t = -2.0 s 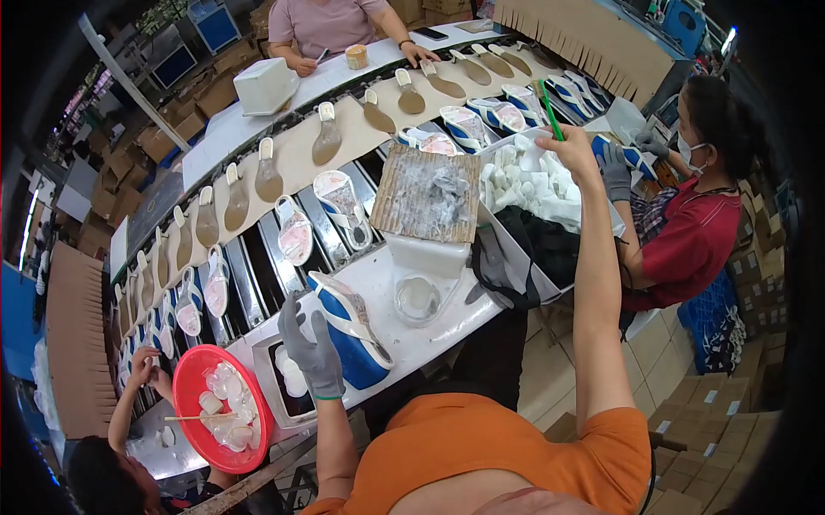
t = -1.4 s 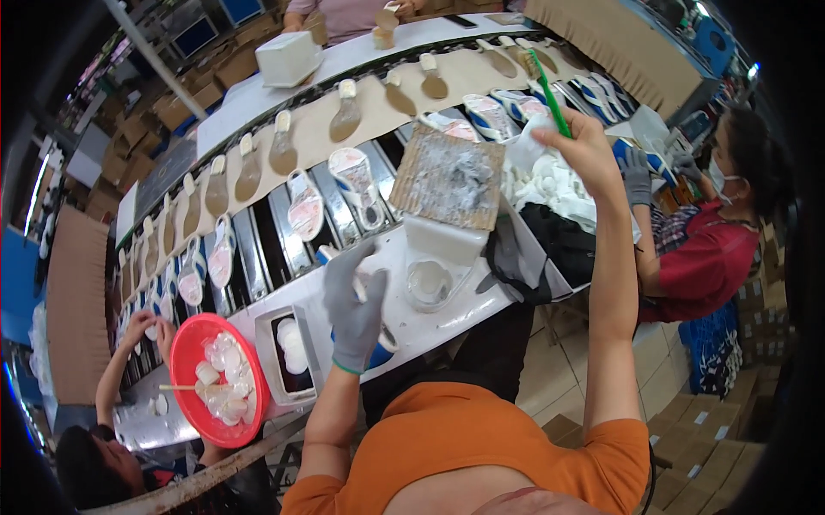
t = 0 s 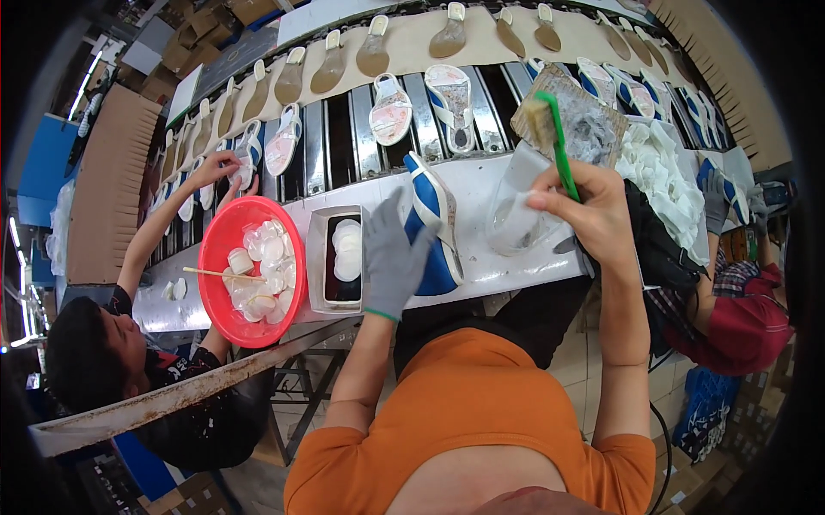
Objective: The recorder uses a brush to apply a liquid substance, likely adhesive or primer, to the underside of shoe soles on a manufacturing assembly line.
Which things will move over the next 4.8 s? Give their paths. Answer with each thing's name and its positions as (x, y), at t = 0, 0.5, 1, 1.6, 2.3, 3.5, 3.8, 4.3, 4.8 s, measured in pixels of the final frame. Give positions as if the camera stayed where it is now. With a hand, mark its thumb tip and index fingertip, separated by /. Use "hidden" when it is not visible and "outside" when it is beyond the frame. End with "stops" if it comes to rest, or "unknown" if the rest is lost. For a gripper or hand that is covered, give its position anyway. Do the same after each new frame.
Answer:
green toothbrush: (558, 144) (481, 226) (481, 188) (471, 285) (541, 120) (535, 243) (531, 242) (375, 159) (334, 133)
blue and white wedge sandal: (433, 225) (451, 233) (460, 244) (430, 227) (330, 156) (307, 134) stops
white fabric strip: (516, 216) (474, 292) (474, 277) (449, 239) hidden hidden hidden hidden hidden
left hand: (437, 222)/(413, 201) (429, 220)/(445, 204) (431, 231)/(452, 210) (401, 213)/(424, 206) (311, 171)/(311, 148) (339, 134)/(342, 133) (309, 168)/(331, 166) (305, 178)/(329, 161) (311, 180)/(331, 163)
right hand: (526, 200)/(533, 199) (482, 271)/(490, 263) (475, 235)/(490, 211) (506, 288)/(503, 278) (563, 156)/(562, 140) (552, 259)/(555, 252) (550, 254)/(549, 250) (399, 168)/(396, 167) (349, 138)/(353, 136)

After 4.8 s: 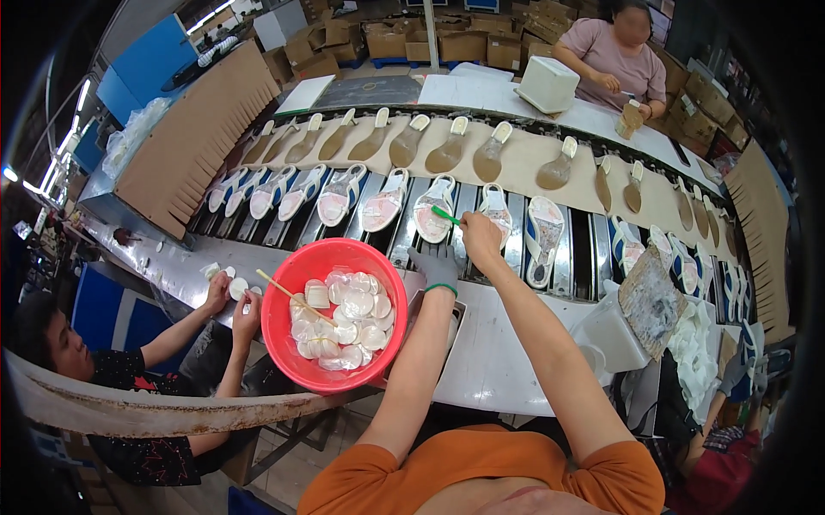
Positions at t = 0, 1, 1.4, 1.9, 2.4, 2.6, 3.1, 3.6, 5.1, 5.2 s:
green toothbrush: (449, 216) (484, 247) (485, 240) (541, 209) (533, 213) (538, 207) (531, 219) (571, 295) (584, 384) (590, 386)
blue and white wedge sandal: (543, 239) (543, 239) (543, 239) (543, 239) (543, 239) (543, 239) (532, 223) (530, 201) (511, 385) (515, 387)
left hand: (405, 246)/(424, 238) (438, 233)/(465, 245) (434, 235)/(463, 241) (505, 237)/(490, 215) (546, 256)/(513, 218) (544, 260)/(513, 221) (544, 254)/(510, 219) (536, 224)/(477, 192) (529, 404)/(514, 358) (524, 400)/(513, 362)
right hand: (459, 228)/(463, 227) (501, 256)/(502, 252) (496, 254)/(498, 257) (552, 223)/(551, 218) (547, 221)/(546, 221) (551, 214)/(548, 216) (545, 230)/(545, 226) (556, 304)/(540, 304) (591, 400)/(589, 395) (589, 396)/(587, 390)

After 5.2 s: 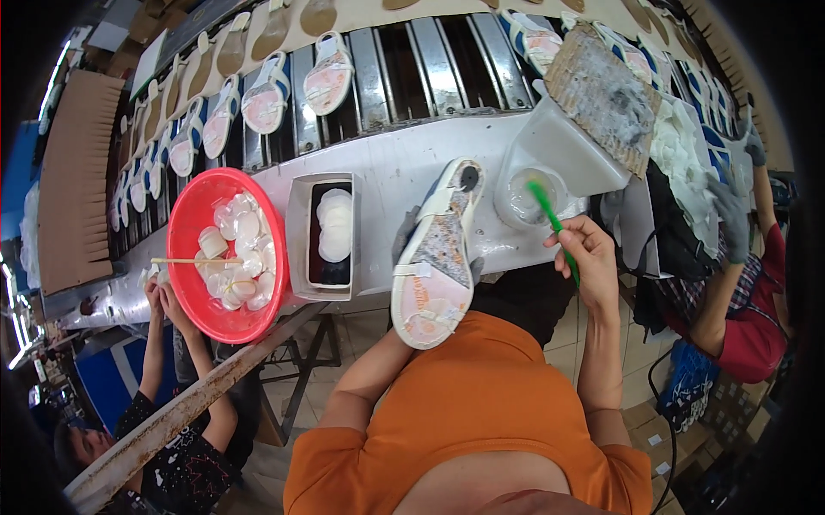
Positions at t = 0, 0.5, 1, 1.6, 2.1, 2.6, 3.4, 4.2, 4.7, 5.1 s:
green toothbrush: (553, 223) (473, 255) (478, 252) (495, 200) (504, 180) (472, 248) (450, 270) (415, 321) (418, 315) (446, 261)
blue and white wedge sandal: (438, 255) (441, 258) (438, 258) (436, 257) (435, 257) (438, 259) (439, 259) (428, 242) (414, 206) (414, 191)
left hand: (464, 265)/(438, 217) (408, 248)/(447, 233) (413, 248)/(449, 233) (406, 240)/(448, 229) (407, 242)/(451, 222) (418, 250)/(450, 232) (435, 264)/(448, 233) (432, 243)/(443, 211) (453, 235)/(447, 198) (437, 229)/(430, 199)
right hand: (556, 236)/(550, 228) (495, 267)/(494, 258) (502, 260)/(504, 254) (513, 214)/(517, 212) (517, 197)/(523, 195) (497, 265)/(496, 258) (485, 288)/(487, 278) (469, 299)/(469, 289) (466, 299)/(472, 289) (483, 274)/(483, 267)

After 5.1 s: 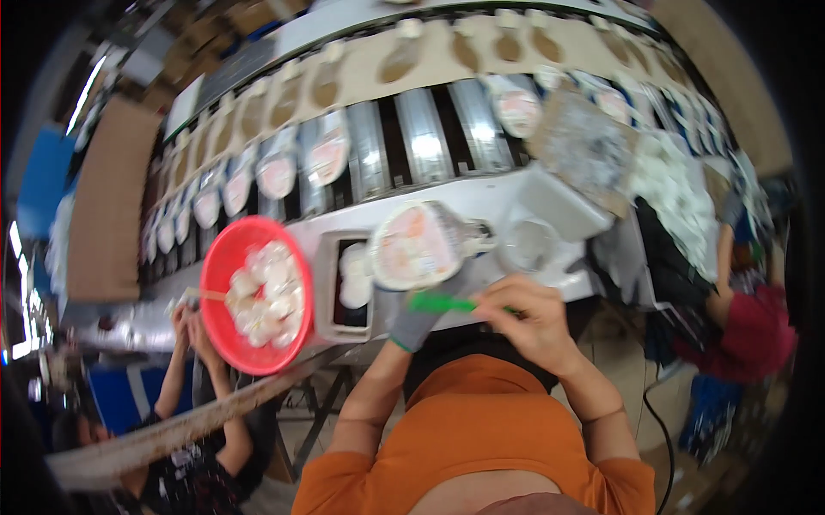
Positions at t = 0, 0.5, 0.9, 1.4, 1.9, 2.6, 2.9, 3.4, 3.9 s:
green toothbrush: (451, 304) (541, 257) (544, 283) (517, 255) (520, 221) (520, 263) (511, 298) (526, 253) (492, 238)
blue and white wedge sandal: (425, 246) (424, 273) (430, 278) (478, 280) (488, 282) (483, 280) (472, 268) (468, 253) (475, 253)
left hand: (449, 280)/(443, 254) (391, 261)/(408, 241) (400, 261)/(429, 247) (456, 280)/(468, 249) (476, 297)/(473, 251) (458, 270)/(474, 245) (444, 257)/(462, 235) (429, 239)/(454, 227) (429, 240)/(455, 243)
right hand: (483, 314)/(483, 308) (558, 277)/(563, 274) (562, 293)/(563, 290) (533, 262)/(538, 256) (536, 235)/(541, 227) (549, 262)/(554, 251) (540, 297)/(548, 284) (538, 277)/(546, 270) (515, 252)/(525, 246)

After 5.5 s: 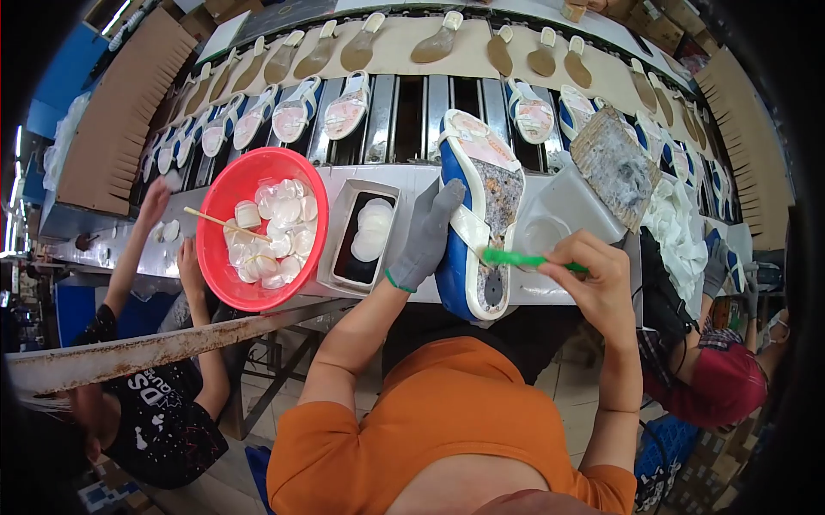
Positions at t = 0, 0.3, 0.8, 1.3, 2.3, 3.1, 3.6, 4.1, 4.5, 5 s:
green toothbrush: (526, 260) (519, 279) (506, 280) (479, 272) (475, 284) (496, 215) (582, 193) (721, 260) (653, 188) (720, 220)
blue and white wedge sandal: (480, 214) (483, 220) (488, 230) (483, 272) (422, 194) (445, 229) (436, 184) (401, 129) (451, 217) (467, 215)
left hand: (456, 181)/(475, 187) (465, 181)/(477, 182) (478, 184)/(494, 198) (499, 220)/(520, 224) (375, 185)/(409, 160) (415, 244)/(426, 194) (409, 146)/(433, 145) (348, 113)/(366, 103) (436, 182)/(444, 180) (475, 189)/(435, 140)
right hand: (545, 268)/(555, 260) (541, 284)/(549, 275) (533, 279)/(544, 259) (502, 257)/(509, 232) (504, 273)/(514, 266) (531, 214)/(551, 209) (597, 221)/(602, 218) (693, 248)/(695, 248) (636, 212)/(646, 205) (690, 228)/(695, 223)

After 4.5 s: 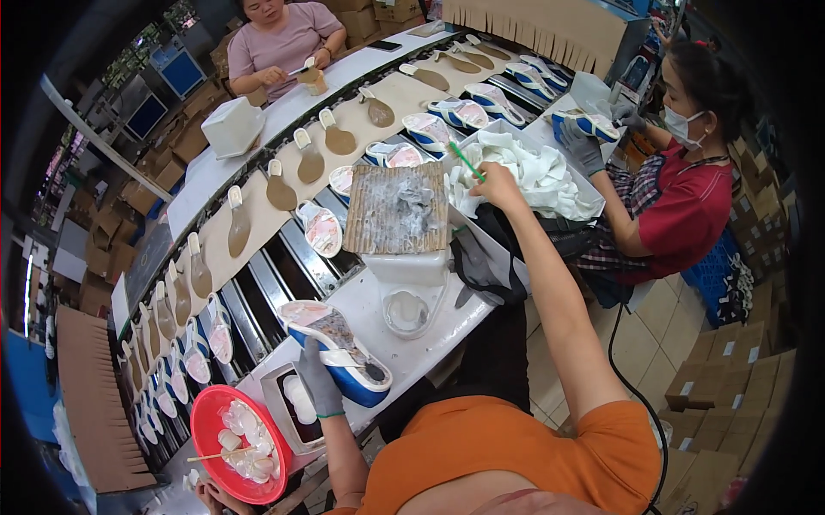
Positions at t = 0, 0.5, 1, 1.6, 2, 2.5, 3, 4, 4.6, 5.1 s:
green toothbrush: (467, 162) (511, 132) (415, 214) (411, 207) (426, 251) (368, 320) (361, 317) (369, 330) (420, 206) (479, 219)
blue and white wedge sandal: (338, 350) (334, 348) (334, 348) (334, 348) (342, 346) (363, 337) (368, 343) (347, 343) (246, 318) (238, 297)
white fabric strip: hidden (491, 145) (410, 297) (407, 294) (403, 319) (385, 378) (380, 371) (374, 366) hidden hidden
left hand: (306, 339)/(316, 328) (325, 327)/(277, 319) (412, 312)/(410, 304) (408, 331)/(415, 340) (341, 331)/(314, 328) (336, 337)/(340, 314) (339, 346)/(344, 317) (316, 346)/(322, 323) (240, 318)/(237, 317) (245, 289)/(248, 290)
right hand: (472, 194)/(475, 179) (495, 172)/(496, 163) (409, 276)/(399, 254) (398, 257)/(403, 250) (412, 310)/(413, 300) (377, 364)/(383, 350) (367, 344)/(367, 321) (383, 332)/(385, 324) (435, 230)/(432, 224) (483, 234)/(476, 227)

